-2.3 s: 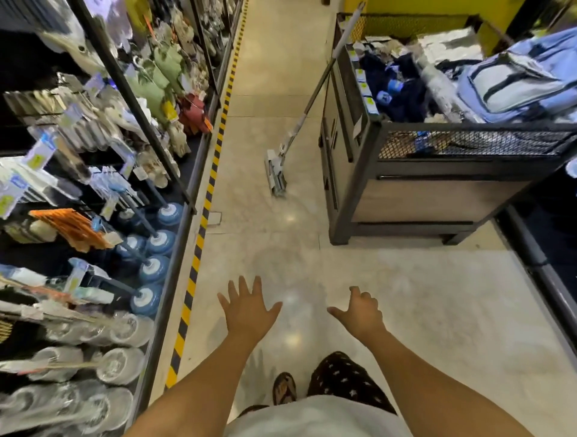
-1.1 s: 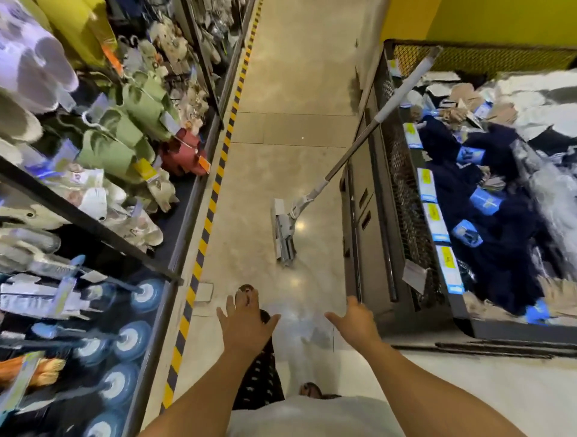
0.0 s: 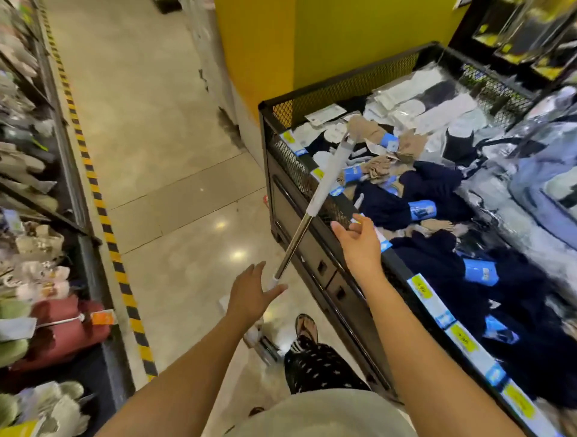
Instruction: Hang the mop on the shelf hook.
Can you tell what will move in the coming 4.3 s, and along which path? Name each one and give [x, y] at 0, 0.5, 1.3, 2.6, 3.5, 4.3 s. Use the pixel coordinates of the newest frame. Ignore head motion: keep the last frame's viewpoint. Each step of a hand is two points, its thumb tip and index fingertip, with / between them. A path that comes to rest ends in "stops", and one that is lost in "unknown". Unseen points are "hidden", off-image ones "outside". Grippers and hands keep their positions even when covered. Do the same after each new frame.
white sponge mop with steel pole: [288, 255] [290, 255] [230, 293] outside outside hidden
left hand: [289, 280]/[266, 257] [325, 192]/[322, 200] [202, 258]/[206, 253] outside unknown
right hand: [334, 218]/[352, 212] [331, 169]/[334, 170] [170, 234]/[179, 228] unknown

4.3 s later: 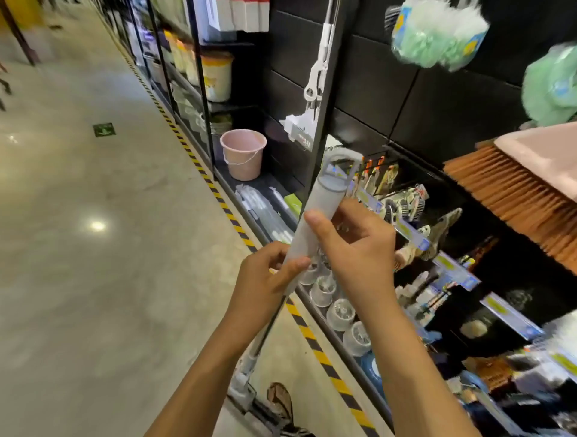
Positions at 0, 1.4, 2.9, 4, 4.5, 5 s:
white sponge mop with steel pole: [263, 333] [173, 187] [286, 64] outside outside outside
left hand: [307, 254]/[302, 264] [157, 92]/[159, 100] outside outside outside outside
right hand: [312, 210]/[312, 223] [144, 56]/[144, 51] outside outside outside outside

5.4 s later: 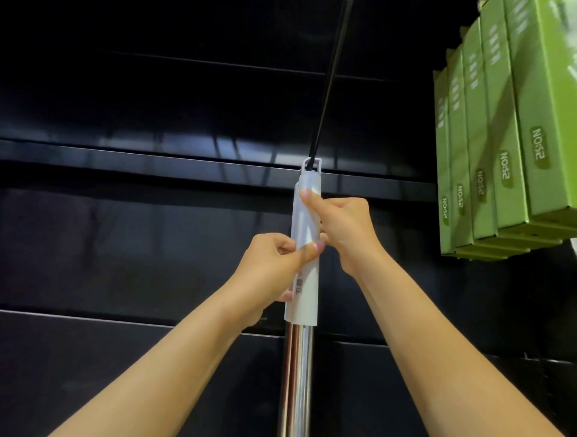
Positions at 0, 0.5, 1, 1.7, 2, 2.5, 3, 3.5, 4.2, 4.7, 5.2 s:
white sponge mop with steel pole: [300, 383] [295, 383] [291, 389] outside outside outside outside outside hidden hidden hidden
left hand: [321, 241]/[308, 256] [326, 246]/[287, 254] [321, 246]/[278, 233] [298, 375]/[234, 333] outside unknown
right hand: [300, 192]/[311, 218] [300, 196]/[322, 214] [299, 195]/[308, 213] [311, 348]/[337, 323] outside unknown

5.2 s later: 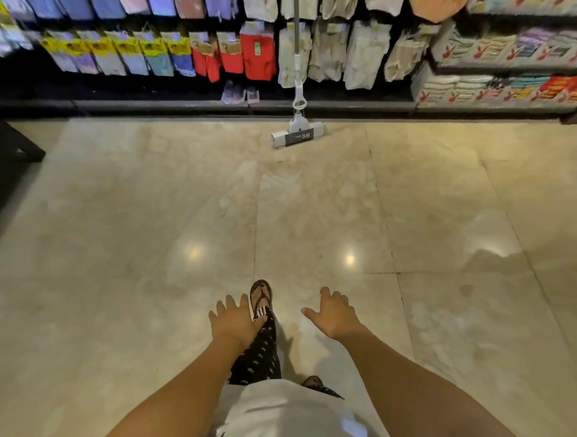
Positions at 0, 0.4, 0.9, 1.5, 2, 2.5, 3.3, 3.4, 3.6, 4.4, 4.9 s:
white sponge mop with steel pole: [298, 50] [298, 50] [298, 50] [298, 50] [298, 50] [298, 50] [296, 46] [296, 45] [298, 47] [267, 29] [215, 8]
left hand: [265, 313]/[243, 291] [250, 223]/[233, 208] [232, 173]/[219, 159] [237, 90]/[223, 84] [255, 65]/[242, 63] [268, 16]/[258, 16] outside outside outside outside outside
right hand: [303, 306]/[323, 291] [283, 219]/[305, 211] [268, 171]/[289, 167] [270, 84]/[289, 88] [284, 60]/[301, 64] [287, 16]/[301, 22] outside outside outside outside outside

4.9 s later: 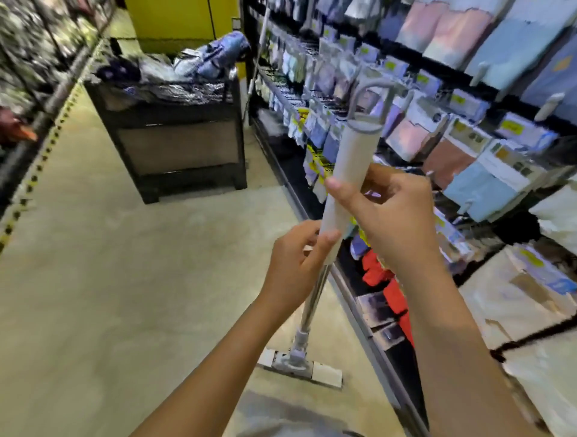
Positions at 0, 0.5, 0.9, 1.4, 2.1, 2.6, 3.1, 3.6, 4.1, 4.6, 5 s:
white sponge mop with steel pole: [312, 302] [160, 269] [75, 233] outside outside hidden hidden hidden hidden hidden hidden
left hand: [327, 225]/[334, 233] [118, 188]/[132, 188] outside/[14, 111] outside unknown
right hand: [317, 177]/[323, 183] [67, 140]/[86, 146] outside outside unknown

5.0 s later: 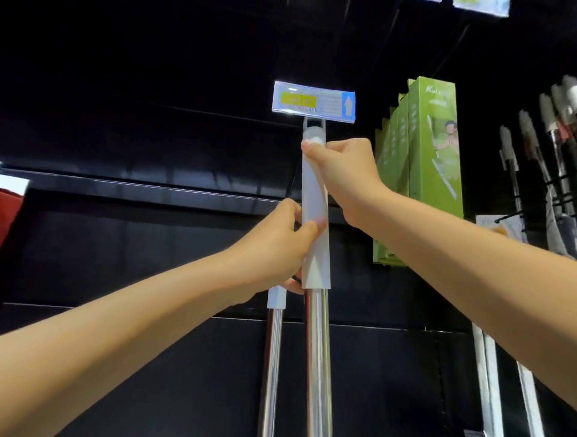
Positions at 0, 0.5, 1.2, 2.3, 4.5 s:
white sponge mop with steel pole: [318, 378] [304, 368] [272, 355] [272, 357] outside
left hand: [323, 214]/[316, 219] [309, 244]/[300, 244] [286, 265]/[263, 241] [279, 270]/[259, 244] [276, 375]/[270, 339]
right hand: [305, 140]/[320, 169] [291, 178]/[294, 199] [277, 217]/[297, 219] [282, 255]/[267, 256] [274, 351]/[285, 323]

